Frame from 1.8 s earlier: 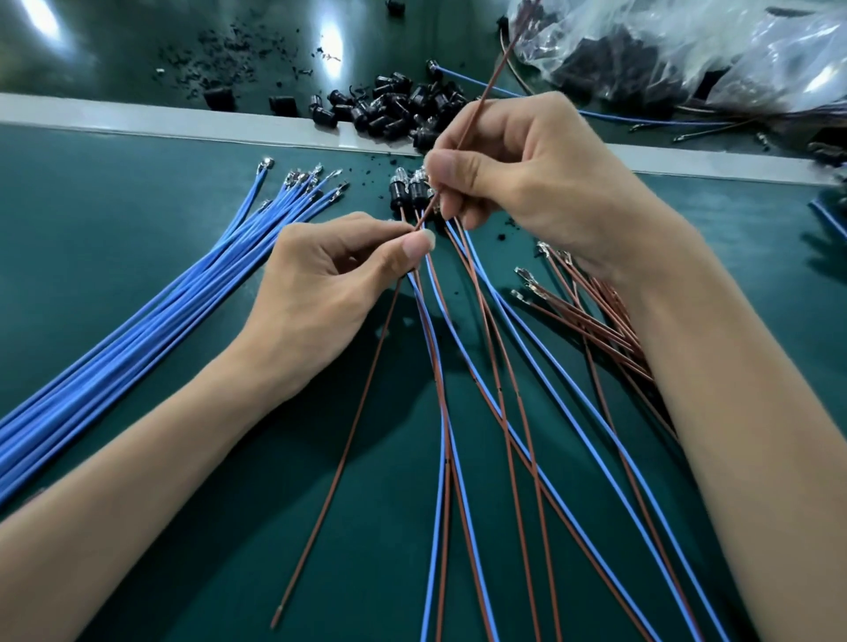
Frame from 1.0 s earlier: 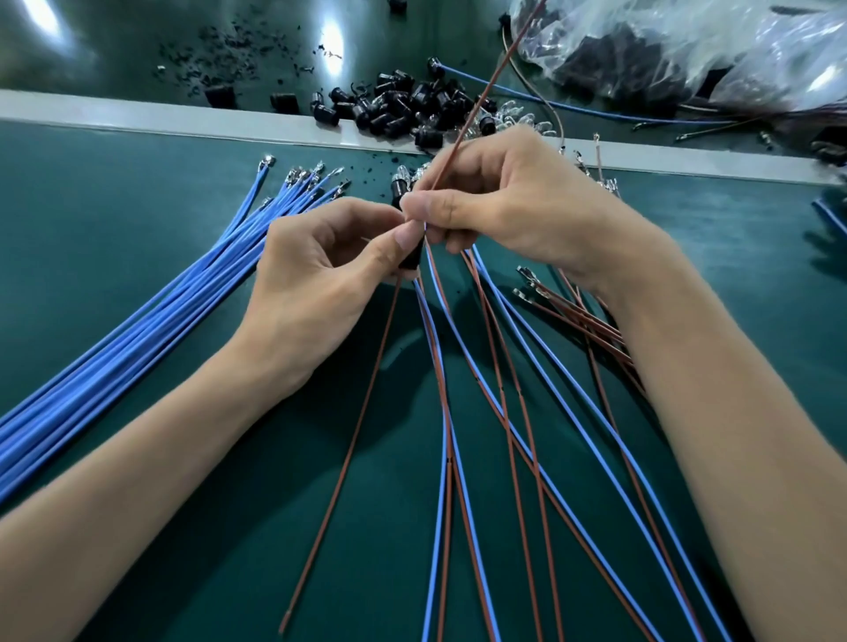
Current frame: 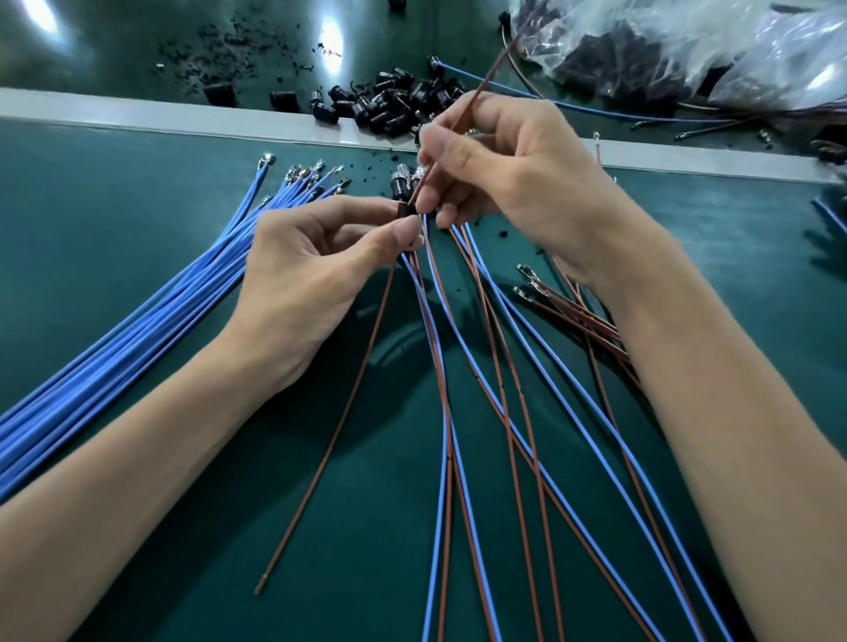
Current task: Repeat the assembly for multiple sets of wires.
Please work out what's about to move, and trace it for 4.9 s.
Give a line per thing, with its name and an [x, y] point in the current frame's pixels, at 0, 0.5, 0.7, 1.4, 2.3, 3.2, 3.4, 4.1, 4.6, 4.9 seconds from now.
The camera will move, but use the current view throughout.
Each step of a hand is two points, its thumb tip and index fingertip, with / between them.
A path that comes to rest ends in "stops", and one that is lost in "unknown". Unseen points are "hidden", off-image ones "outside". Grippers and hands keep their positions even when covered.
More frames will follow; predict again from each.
brown wire with metal terminal: [389, 285] [385, 317] [387, 348] [337, 337] [327, 338] [368, 374] [368, 372] [381, 390] [380, 384] [376, 371]
black rubber bulb socket: [408, 216] [412, 215] [407, 215] [296, 160] [298, 158] [383, 212] [379, 212] [393, 231] [403, 224] [387, 219]
blue wire with metal terminal: hidden hidden hidden hidden hidden [362, 242] [399, 211] [525, 99] [521, 76] [503, 84]
left hand: [421, 225]/[412, 212] [419, 221]/[417, 213] [421, 218]/[419, 213] [297, 146]/[295, 167] [300, 146]/[301, 163] [394, 211]/[401, 215] [388, 205]/[391, 217] [403, 226]/[400, 245] [412, 220]/[412, 232] [399, 214]/[401, 225]
right hand: [418, 145]/[423, 165] [431, 114]/[439, 151] [390, 184]/[404, 199] [306, 251]/[309, 235] [333, 217]/[299, 233] [384, 166]/[379, 197] [391, 173]/[404, 216] [490, 113]/[520, 107] [470, 110]/[447, 124] [463, 105]/[448, 135]

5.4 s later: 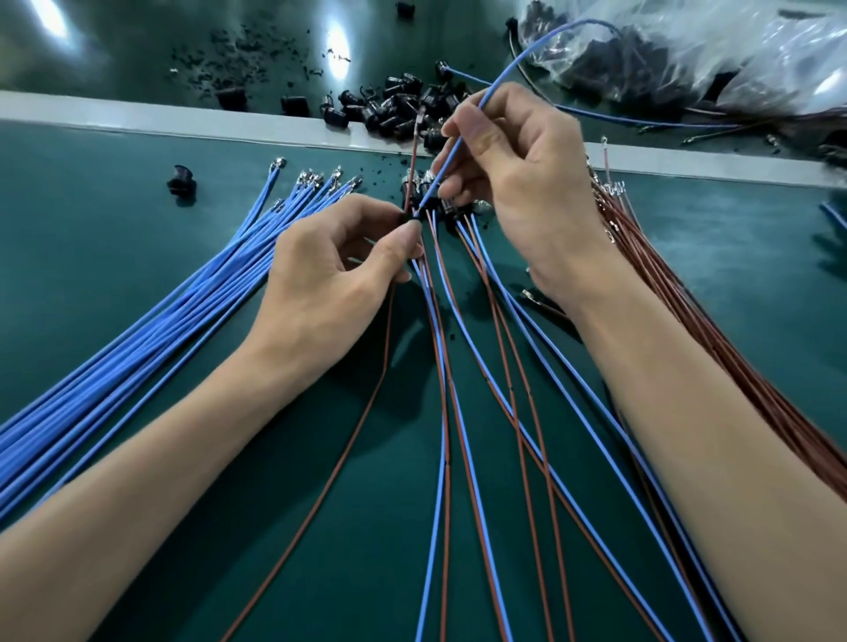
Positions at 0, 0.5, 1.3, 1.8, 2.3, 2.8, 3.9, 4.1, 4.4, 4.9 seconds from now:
brown wire with metal terminal: [384, 373] [379, 380] [352, 369] [336, 376] [314, 378] [330, 377] [307, 384] stops
black rubber bulb socket: [410, 222] [411, 232] [401, 227] [400, 227] [395, 225] [403, 215] [392, 202] [399, 211] [408, 220] [415, 221]
blue wire with metal terminal: [523, 56] [505, 65] [519, 59] [528, 58] [528, 66] [529, 66] [556, 94] [578, 88] [624, 118] [609, 131]
left hand: [416, 223]/[419, 227] [420, 231]/[424, 233] [400, 212]/[422, 223] [394, 209]/[417, 223] [386, 197]/[412, 217] [400, 211]/[415, 210] [386, 198]/[412, 202] [387, 202]/[418, 221] [395, 203]/[428, 236] [406, 209]/[433, 232]
right hand: [457, 113]/[453, 135] [423, 149]/[421, 170] [435, 140]/[435, 161] [435, 148]/[436, 163] [424, 172]/[429, 167] [425, 166]/[434, 158] [439, 160]/[458, 142] [434, 172]/[456, 143] [419, 194]/[444, 176] [431, 154]/[437, 179]

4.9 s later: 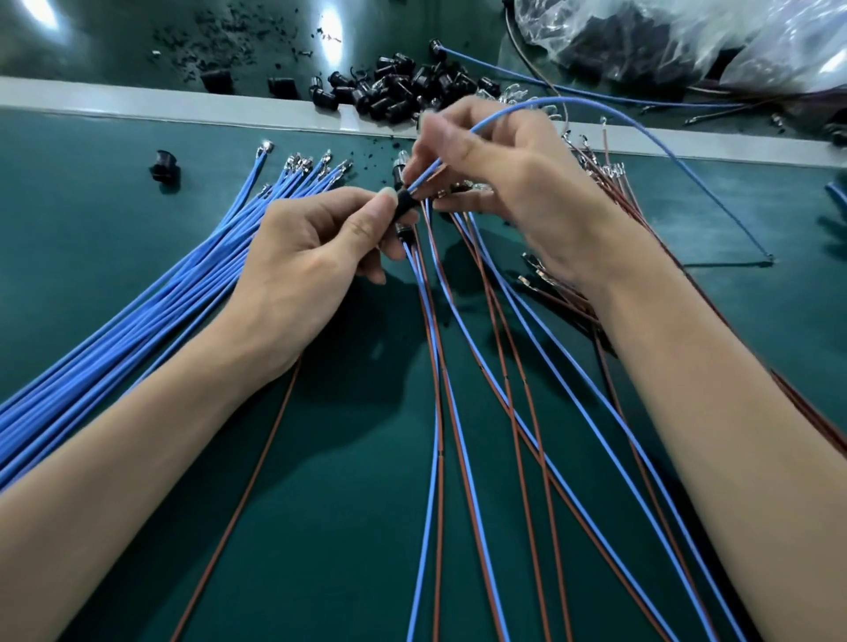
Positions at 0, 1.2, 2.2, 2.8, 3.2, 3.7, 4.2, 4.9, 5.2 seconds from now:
brown wire with metal terminal: [292, 381] [285, 386] [293, 383] [291, 387] [285, 387] [287, 387] [275, 395] [272, 396] [271, 403]
black rubber bulb socket: [401, 205] [432, 252] [423, 224] [424, 230] [418, 224] [394, 218] [391, 212] hidden hidden
blue wire with metal terminal: [602, 107] [469, 111] [424, 218] [282, 376] [268, 395] [261, 409] [257, 416] [255, 416] [255, 424]
small clear glass bulb: hidden hidden hidden hidden hidden hidden [473, 183] [432, 176] [407, 190]
left hand: [392, 193]/[420, 217] [439, 238]/[443, 259] [424, 224]/[432, 233] [423, 231]/[435, 239] [419, 225]/[432, 225] [390, 222]/[419, 192] [411, 202]/[406, 208] [393, 209]/[400, 210] [389, 197]/[398, 221]
right hand: [417, 135]/[423, 161] [442, 116]/[453, 172] [443, 133]/[437, 149] [438, 157]/[442, 172] [424, 169]/[435, 174] [482, 174]/[474, 155] [467, 187]/[465, 165] [446, 171]/[431, 168] [401, 201]/[409, 193]

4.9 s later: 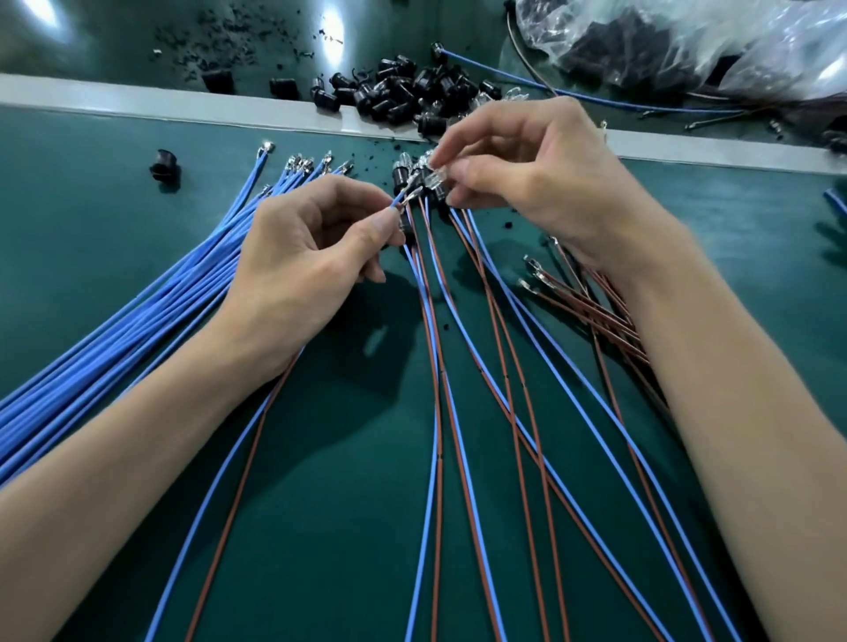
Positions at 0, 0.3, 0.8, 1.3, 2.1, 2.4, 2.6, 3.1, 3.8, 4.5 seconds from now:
brown wire with metal terminal: [273, 397] [271, 404] [272, 406] [274, 406] [274, 412] [285, 421] [273, 422] [267, 420] [242, 429] [239, 426]
blue wire with metal terminal: [255, 417] [255, 426] [255, 428] [258, 425] [260, 428] [261, 427] [257, 433] [253, 435] [252, 430] [252, 427]
small clear glass bulb: [435, 177] [410, 192] [396, 193] [403, 191] [401, 203] [403, 205] [404, 208] [422, 187] [409, 205] [413, 195]
left hand: [396, 210]/[404, 212] [392, 198]/[401, 222] [377, 187]/[390, 218] [401, 198]/[395, 222] [391, 196]/[390, 224] [395, 201]/[395, 226] [398, 202]/[397, 227] [398, 204]/[401, 231] [395, 202]/[400, 231] [392, 191]/[397, 220]
right hand: [449, 173]/[434, 170] [405, 202]/[413, 195] [387, 205]/[388, 205] [400, 188]/[406, 190] [392, 195]/[388, 191] [394, 193]/[392, 201] [397, 197]/[399, 213] [422, 183]/[417, 174] [405, 205]/[403, 207] [417, 195]/[401, 180]

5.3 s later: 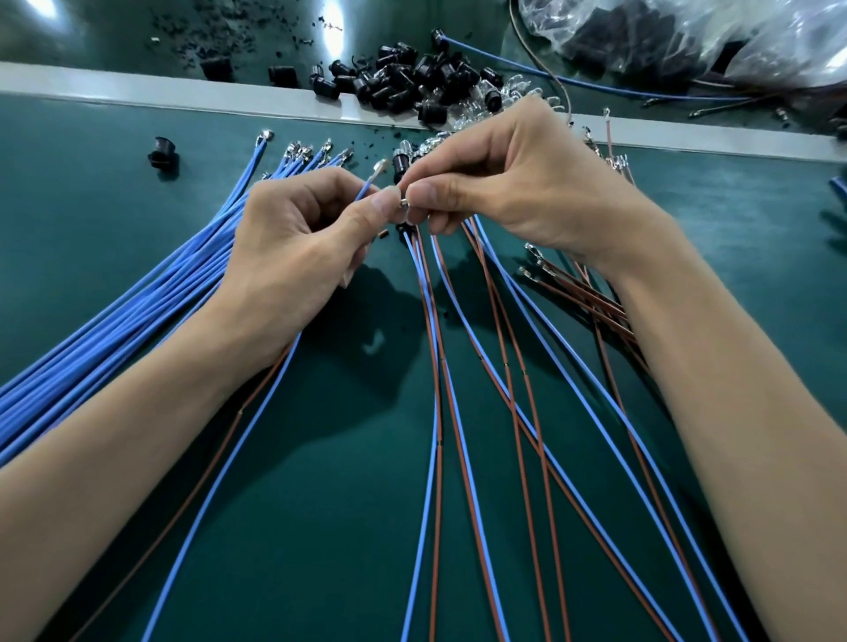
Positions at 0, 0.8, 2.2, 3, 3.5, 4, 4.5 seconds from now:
brown wire with metal terminal: [241, 413] [255, 409] [258, 409] [257, 410] [258, 411] [253, 418] [244, 432]
black rubber bulb socket: hidden hidden hidden hidden hidden [335, 239] [333, 265]
small clear glass bulb: [406, 200] [401, 191] [397, 178] [386, 178] [392, 170] [382, 168] [378, 170]
left hand: [398, 187]/[400, 217] [389, 179]/[380, 208] [388, 169]/[375, 198] [377, 165]/[371, 195] [377, 163]/[368, 195] [363, 146]/[369, 155] [368, 153]/[374, 180]
right hand: [411, 201]/[392, 181] [404, 204]/[398, 181] [400, 183]/[389, 143] [389, 180]/[373, 165] [388, 174]/[372, 133] [388, 189]/[383, 148] [378, 191]/[374, 127]

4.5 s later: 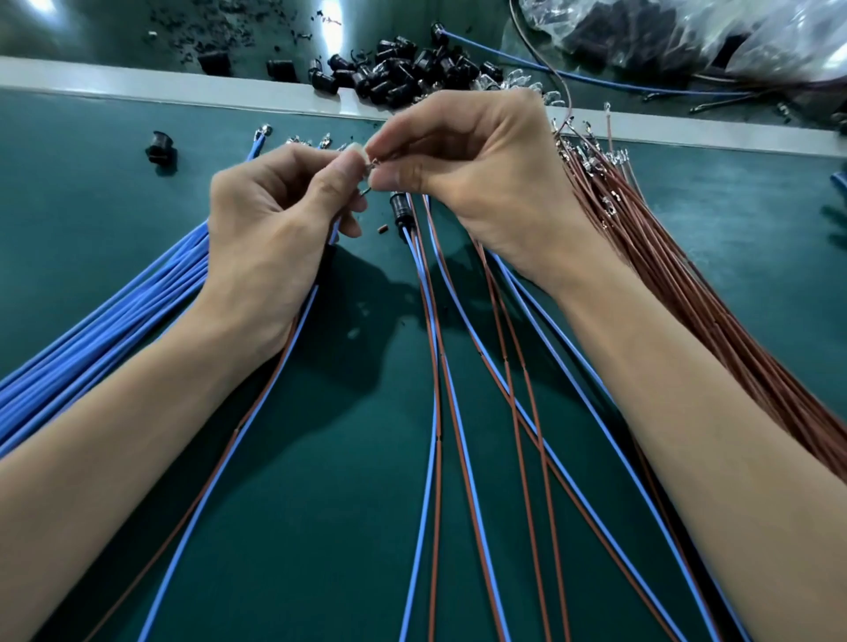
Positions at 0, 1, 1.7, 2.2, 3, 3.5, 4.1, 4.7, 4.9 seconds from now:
brown wire with metal terminal: [238, 429] [206, 458] [242, 375] [265, 373] [271, 370] [275, 385] [216, 403] [215, 393] [214, 394]
black rubber bulb socket: [327, 261] [305, 283] [354, 251] [384, 210] [406, 192] [408, 193] [401, 207] hidden hidden
blue wire with metal terminal: [257, 410] [236, 426] [263, 389] [257, 390] [261, 386] [258, 406] [228, 417] [216, 418] [215, 417]
small clear glass bulb: [372, 165] [365, 181] [430, 144] [468, 124] [476, 116] [422, 169] [407, 202] [401, 218] [406, 227]
left hand: [361, 148]/[368, 175] [369, 173]/[362, 215] [375, 189]/[395, 252] [411, 220]/[369, 257] [408, 197]/[407, 229] [412, 202]/[411, 241] [400, 195]/[401, 248] [402, 198]/[367, 270] [404, 208]/[354, 273]
right hand: [372, 186]/[368, 122] [359, 199]/[352, 142] [430, 153]/[422, 110] [462, 126]/[465, 97] [470, 123]/[471, 85] [417, 178]/[407, 130] [403, 216]/[385, 181] [392, 238]/[404, 222] [407, 239]/[415, 228]

